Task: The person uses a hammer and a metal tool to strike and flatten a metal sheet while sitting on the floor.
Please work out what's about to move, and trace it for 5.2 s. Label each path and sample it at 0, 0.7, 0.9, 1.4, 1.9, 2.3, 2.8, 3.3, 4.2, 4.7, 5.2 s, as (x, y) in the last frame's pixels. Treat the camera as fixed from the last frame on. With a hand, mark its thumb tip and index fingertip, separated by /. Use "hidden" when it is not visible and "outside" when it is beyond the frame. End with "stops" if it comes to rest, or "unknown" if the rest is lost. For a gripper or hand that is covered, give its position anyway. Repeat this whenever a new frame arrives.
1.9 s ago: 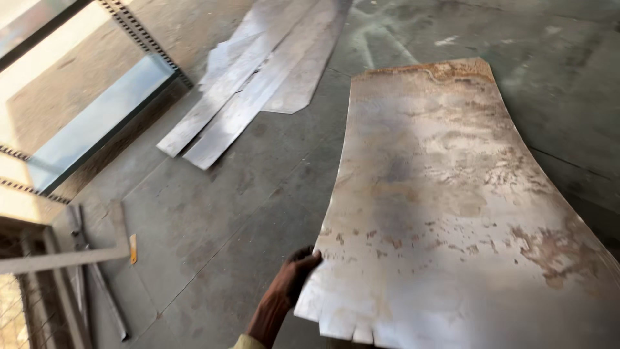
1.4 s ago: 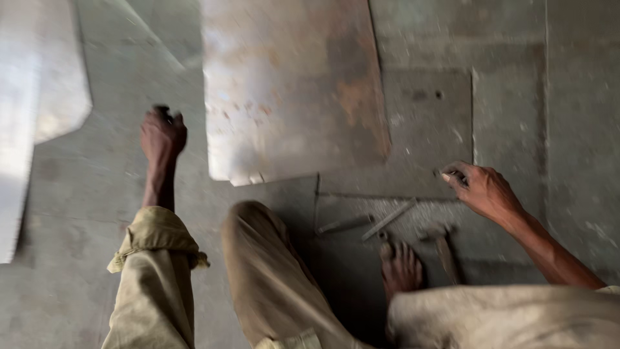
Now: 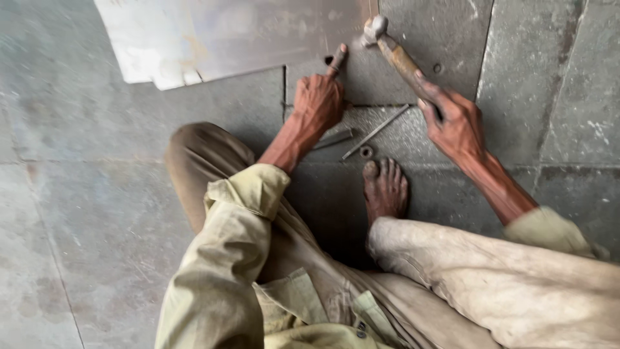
large rusty metal sheet: (232, 31) (286, 4) outside (346, 26) (342, 17) (335, 45) outside stops
ball-peen hammer with wooden handle: (403, 64) (430, 168) (442, 139) (429, 63) (419, 57) (384, 90) (376, 101) (412, 155) (434, 73) (486, 179) (486, 179)
long narrow steel chisel: (334, 140) (334, 140) (334, 140) (334, 140) (334, 140) (334, 140) (342, 67) outside (351, 20) (336, 135) (336, 135)
short wide steel chisel: hidden hidden hidden hidden hidden hidden hidden (536, 249) (527, 218) (523, 205) (432, 129)
left hand: (349, 106)/(338, 73) (174, 57)/(158, 63) (280, 67)/(271, 82) (326, 89)/(301, 95) (330, 78)/(302, 81) (331, 76)/(304, 79) (333, 126)/(336, 115) (345, 8)/(344, 4) (351, 37)/(350, 34) (273, 138)/(262, 141) (417, 151)/(415, 129)
right hand: (421, 101)/(419, 75) (437, 188)/(440, 173) (451, 169)/(456, 146) (448, 107)/(449, 87) (446, 103)/(443, 80) (408, 122)/(408, 102) (405, 133)/(404, 117) (427, 192)/(428, 167) (446, 125)/(443, 104) (521, 195)/(525, 196) (477, 184)/(478, 178)

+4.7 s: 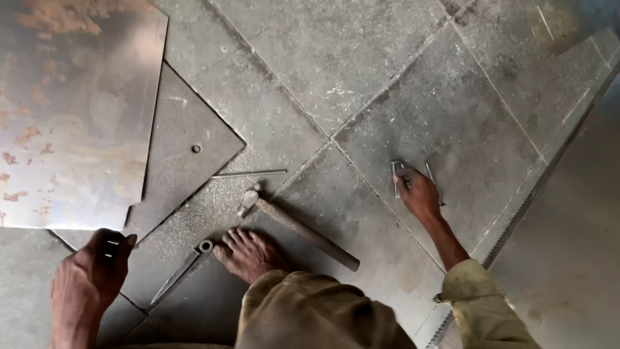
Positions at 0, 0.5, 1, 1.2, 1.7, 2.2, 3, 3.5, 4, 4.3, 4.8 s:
ball-peen hammer with wooden handle: (298, 228) (298, 228) (286, 208) (286, 204) (225, 149) (161, 101) (180, 82) (143, 92) (204, 58) (156, 78) (230, 133)
short wide steel chisel: (398, 178) (278, 163) (106, 88) (133, 86) (132, 91) (156, 99) (146, 91) (136, 96) (157, 92) (138, 90) (102, 137)
left hand: (129, 239)/(120, 246) (280, 184)/(273, 162) (148, 93)/(145, 68) (173, 100)/(168, 87) (177, 103)/(164, 78) (196, 108)/(187, 95) (192, 100)/(175, 71) (183, 104)/(166, 83) (203, 99)/(190, 84) (181, 96)/(166, 77) (221, 103)/(197, 91)
right hand: (390, 172)/(396, 170) (347, 186)/(348, 178) (323, 248)/(328, 243) (327, 249)/(334, 247) (322, 191)/(332, 182) (301, 129)/(301, 99) (318, 126)/(325, 103) (306, 109)/(301, 80) (304, 98)/(303, 67) (301, 99)/(295, 67) (312, 143)/(313, 124)

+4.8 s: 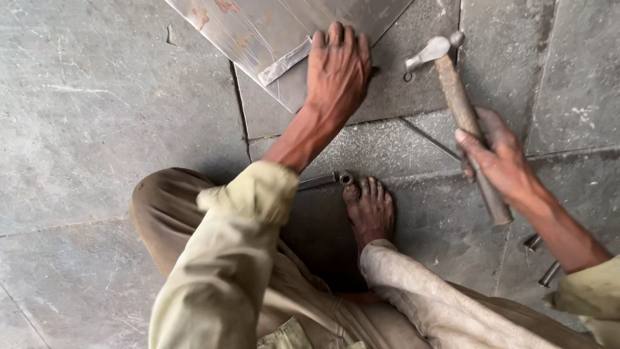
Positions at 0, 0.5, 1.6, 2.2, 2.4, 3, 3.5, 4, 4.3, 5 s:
large rusty metal sheet: (281, 21) (281, 21) (281, 21) (281, 21) (281, 21) (281, 21) (281, 21) (281, 21) (338, 41) (292, 4)
ball-peen hammer with wooden handle: (465, 118) (440, 98) (419, 184) (426, 186) (427, 184) (357, 106) (307, 57) (364, 88) (459, 194) (459, 194)
short wide steel chisel: (285, 62) (285, 62) (285, 62) (289, 37) (294, 76) (307, 168) stops
small round metal nut: (345, 178) (345, 178) (345, 178) (345, 178) (345, 178) (345, 178) (345, 178) (345, 178) (345, 178) (335, 63)
left hand: (380, 60)/(358, 38) (347, 37)/(348, 13) (217, 99)/(212, 88) (291, 49)/(275, 21) (305, 43)/(297, 36) (349, 113)/(334, 95) (359, 141)/(323, 142) (337, 128)/(323, 115) (304, 72)/(315, 75) (287, 65)/(282, 81)
right hand: (459, 137)/(463, 114) (450, 138)/(462, 98) (434, 204)/(433, 180) (424, 167)/(428, 160) (417, 182)/(426, 168) (396, 139)/(399, 95) (357, 70)/(341, 43) (400, 107)/(393, 81) (462, 197)/(464, 189) (341, 78)/(359, 58)

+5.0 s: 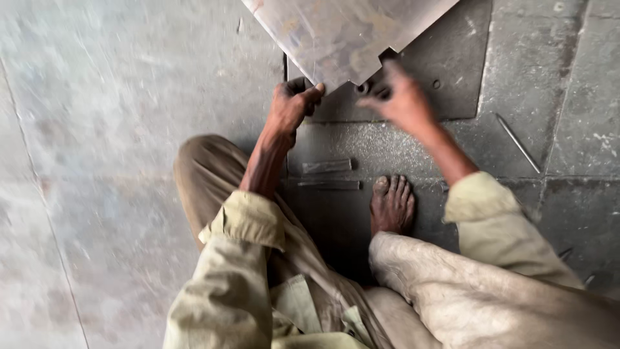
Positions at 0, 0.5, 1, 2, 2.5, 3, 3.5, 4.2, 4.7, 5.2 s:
large rusty metal sheet: (344, 27) (343, 52) (354, 65) stops
ball-peen hammer with wooden handle: (461, 206) (461, 206) (461, 206) (461, 206) (461, 206) (461, 206) (461, 206) (478, 181) (562, 147) (458, 116)
long narrow steel chisel: (329, 184) (329, 184) (320, 183) (537, 190) stops
short wide steel chisel: (326, 167) (326, 167) (326, 173) (577, 192) stops
thin pointed steel punch: (518, 142) (518, 142) (518, 142) (397, 184) (336, 47) (331, 57) (350, 70) (382, 57) (398, 59) (356, 53)
left hand: (324, 85)/(319, 98) (325, 100)/(314, 113) (311, 82)/(304, 95) (388, 140)/(389, 154) (296, 26)/(301, 17) (300, 34)/(312, 35) (340, 52)/(347, 50) (384, 71)/(374, 66) (392, 77)/(382, 69) (364, 63)/(362, 52)
right hand: (366, 105)/(383, 91) (400, 56)/(399, 58) (347, 189)/(321, 177) (448, 185)/(452, 168) (446, 188)/(458, 178) (365, 101)/(377, 94) (400, 123)/(412, 108) (429, 203)/(442, 179) (521, 141)/(533, 115) (488, 162)/(503, 139)

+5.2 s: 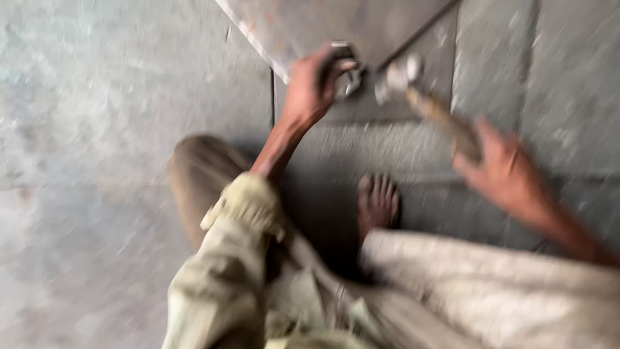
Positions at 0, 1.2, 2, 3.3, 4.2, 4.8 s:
large rusty metal sheet: (329, 21) (328, 55) outside outside (355, 57) (355, 57)
ball-peen hammer with wooden handle: (438, 114) (423, 104) (410, 183) (410, 183) (410, 183) (428, 159)
thin pointed steel punch: (341, 53) (255, 94) (300, 149) (218, 42) hidden hidden
small round metal nut: hidden (326, 204) (326, 204) hidden (459, 176) (455, 174)
left hand: (350, 62)/(348, 51) (325, 77)/(301, 71) (316, 100)/(307, 118) (231, 46)/(220, 60) (235, 40)/(226, 46) unknown
right hand: (468, 157)/(481, 135) (418, 142)/(419, 118) (435, 90)/(422, 97) (411, 131)/(420, 124) (450, 181)/(473, 171) (432, 202)/(434, 201)

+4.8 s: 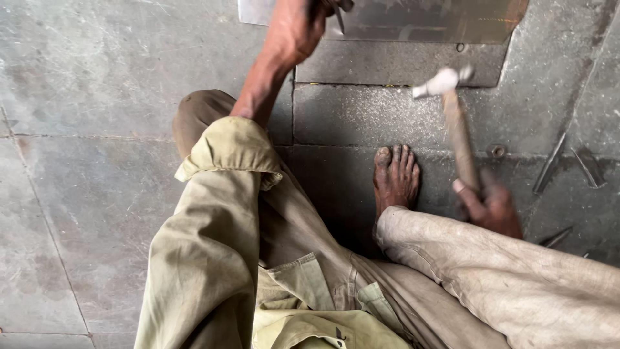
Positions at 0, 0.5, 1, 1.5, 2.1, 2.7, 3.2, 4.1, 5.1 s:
large rusty metal sheet: (397, 17) (397, 17) (373, 23) (348, 12) (371, 7) (371, 7) outside (356, 2) (356, 2)
ball-peen hammer with wooden handle: (459, 138) (527, 31) (443, 154) (449, 157) (460, 131) (475, 24) (478, 88) (465, 148) (463, 73)
thin pointed steel punch: hidden (362, 25) (339, 1) (337, 4) (334, 9) (373, 3) outside (329, 10) (365, 21)
right hand: (458, 186)/(460, 185) (503, 122)/(529, 96) (446, 198)/(461, 190) (446, 200)/(461, 191) (453, 179)/(466, 176) (506, 103)/(536, 69) (472, 153)/(489, 143) (457, 193)/(472, 191) (481, 138)/(499, 120)

